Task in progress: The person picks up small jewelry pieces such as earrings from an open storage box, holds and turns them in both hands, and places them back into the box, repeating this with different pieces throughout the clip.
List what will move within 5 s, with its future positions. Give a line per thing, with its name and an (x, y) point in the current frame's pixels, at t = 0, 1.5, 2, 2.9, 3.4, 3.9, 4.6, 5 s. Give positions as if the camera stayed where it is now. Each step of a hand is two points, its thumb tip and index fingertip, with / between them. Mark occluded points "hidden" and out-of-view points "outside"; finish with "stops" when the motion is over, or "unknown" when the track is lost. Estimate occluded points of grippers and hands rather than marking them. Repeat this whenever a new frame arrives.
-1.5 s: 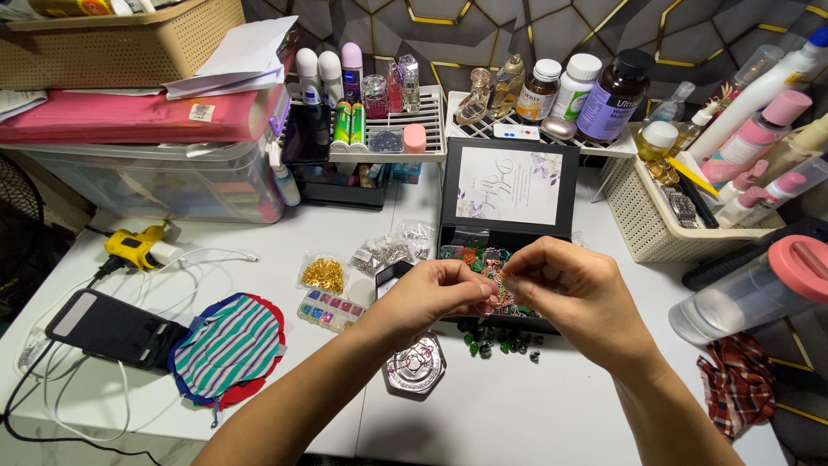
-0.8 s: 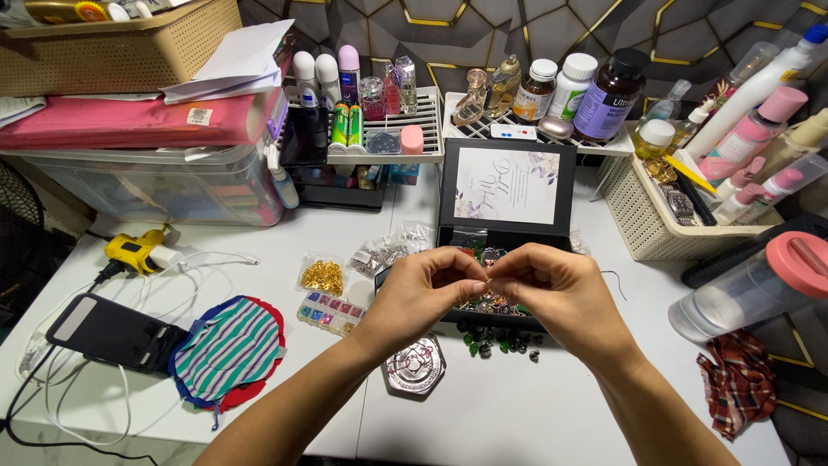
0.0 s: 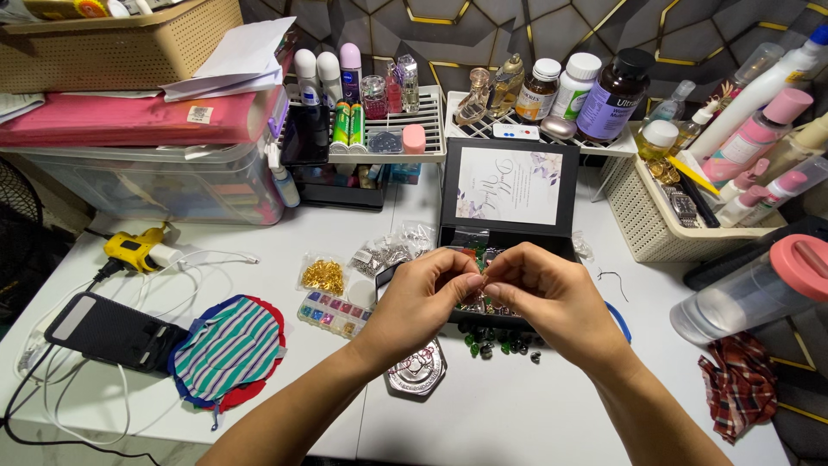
left hand: (478, 278)/(479, 281) (466, 269)/(466, 267) (470, 272)/(474, 262) (467, 270)/(463, 255) (466, 271)/(455, 247) (469, 271)/(460, 247) (473, 275)/(467, 258) (467, 276)/(472, 268)

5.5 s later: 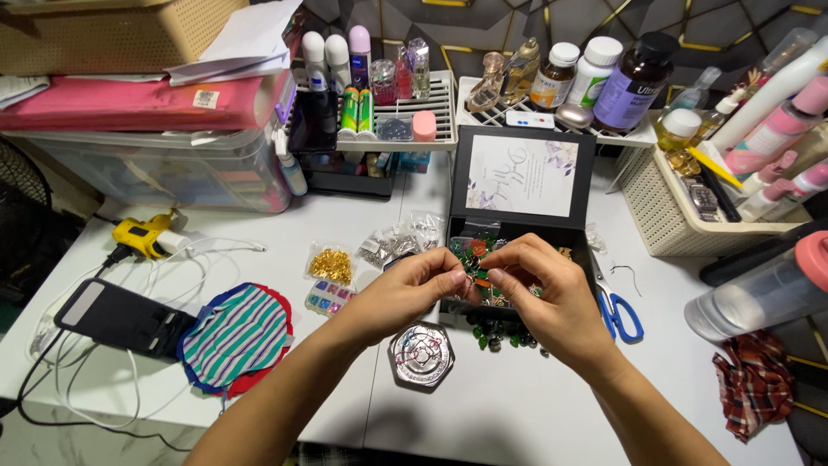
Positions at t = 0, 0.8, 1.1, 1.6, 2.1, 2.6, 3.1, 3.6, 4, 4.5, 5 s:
small wire hoop earring: (467, 276) (447, 364) hidden hidden hidden hidden hidden hidden hidden hidden hidden
left hand: (460, 273)/(466, 286) (443, 372)/(444, 368) (439, 351)/(440, 348) (457, 284)/(451, 280) (455, 292)/(449, 289) (481, 265)/(475, 259) (470, 263)/(474, 260) (478, 263)/(480, 261) stops
right hand: (490, 277)/(485, 265) (486, 286)/(483, 279) (490, 273)/(489, 267) (504, 274)/(494, 266) (488, 267)/(491, 262) (486, 263)/(489, 256) (533, 270)/(526, 268) (548, 277)/(541, 271) (541, 269)/(533, 262) (529, 280)/(520, 274) (515, 290)/(514, 280)

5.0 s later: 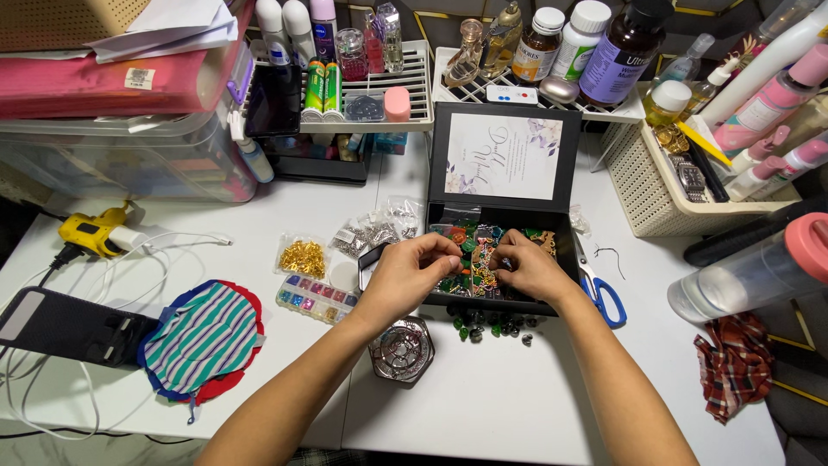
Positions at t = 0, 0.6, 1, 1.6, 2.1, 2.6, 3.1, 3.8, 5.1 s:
pinkish metal hoop earring: hidden (507, 248) (513, 240) (489, 290) (489, 289) (485, 278) (497, 259) (494, 264) (478, 270)
left hand: (457, 260)/(457, 256) (451, 259)/(457, 257) (466, 253)/(471, 254) (479, 285)/(492, 288) (480, 278)/(490, 283) (471, 276)/(473, 274) (489, 287)/(487, 254) (490, 282)/(498, 263) (460, 269)/(458, 252)
right hand: (496, 277)/(495, 267) (507, 243)/(510, 245) (528, 222)/(523, 223) (507, 293)/(505, 281) (494, 295)/(494, 282) (496, 283)/(492, 288) (513, 247)/(504, 245) (510, 256)/(493, 238) (502, 265)/(499, 257)

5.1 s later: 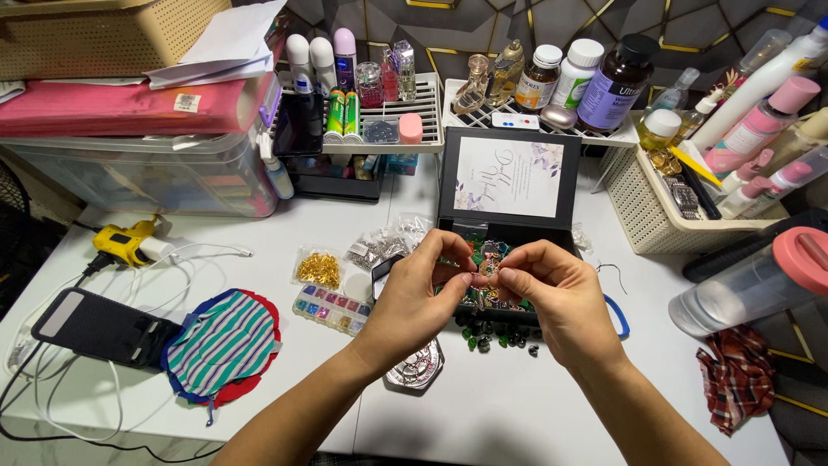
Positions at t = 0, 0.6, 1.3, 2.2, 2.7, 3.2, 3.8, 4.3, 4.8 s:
pinkish metal hoop earring: (485, 276) (489, 269) (487, 266) (482, 276) (464, 284) (422, 350) (407, 347) hidden hidden
left hand: (469, 274)/(467, 258) (477, 266)/(471, 256) (481, 266)/(470, 256) (473, 266)/(471, 250) (458, 280)/(453, 281) (429, 338)/(424, 336) (391, 366)/(388, 358) (402, 318)/(400, 312) (424, 304)/(417, 299)
right hand: (507, 272)/(505, 265) (505, 268)/(503, 258) (492, 273)/(510, 248) (498, 278)/(509, 252) (484, 277)/(483, 262) (464, 305)/(462, 297) (465, 312)/(460, 302) (500, 269)/(498, 263) (524, 280)/(513, 277)

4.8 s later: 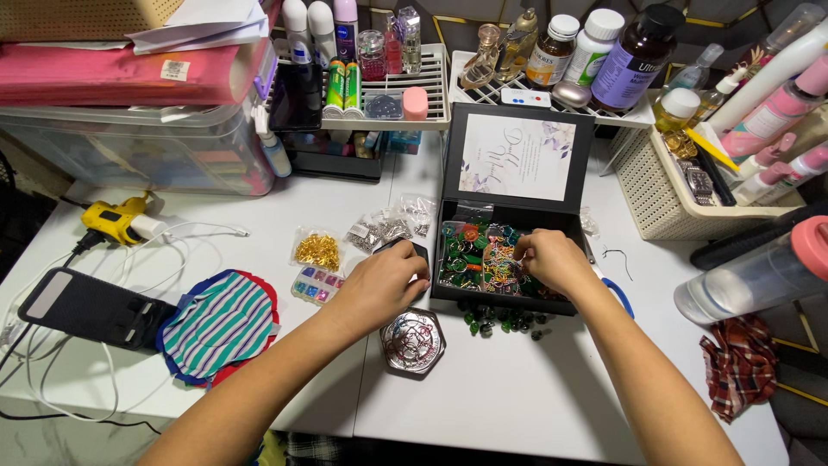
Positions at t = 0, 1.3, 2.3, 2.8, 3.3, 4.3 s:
thin linked hoop earrings: hidden (523, 237) (496, 264) (481, 254) (487, 252) (488, 268)
left hand: (427, 285)/(420, 279) (456, 279)/(453, 272) (493, 268)/(489, 259) (479, 247)/(473, 241) (470, 253)/(466, 250) (467, 257)/(470, 263)
right hand: (529, 262)/(518, 259) (529, 236)/(533, 237) (501, 258)/(499, 259) (487, 260)/(483, 266) (506, 250)/(512, 249) (533, 261)/(526, 246)

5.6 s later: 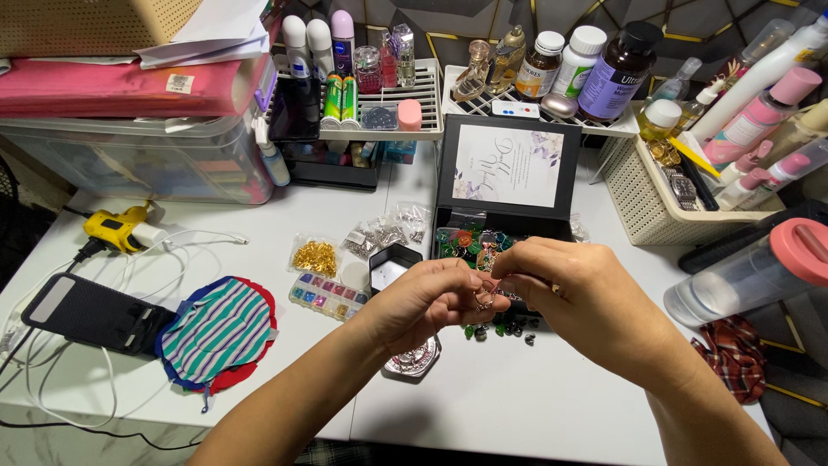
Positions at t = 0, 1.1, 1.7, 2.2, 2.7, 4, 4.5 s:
thin linked hoop earrings: (486, 293) (484, 276) (488, 277) (478, 259) (480, 249) (483, 264) (457, 266)
left hand: (475, 275)/(487, 281) (473, 280)/(478, 257) (471, 274)/(468, 247) (464, 256)/(459, 244) (473, 245)/(459, 235) (470, 269)/(472, 266) (451, 250)/(458, 253)
right hand: (506, 286)/(500, 268) (518, 298)/(503, 291) (509, 268)/(498, 264) (497, 258)/(490, 246) (491, 252)/(483, 254) (491, 264)/(491, 276) (473, 277)/(464, 259)

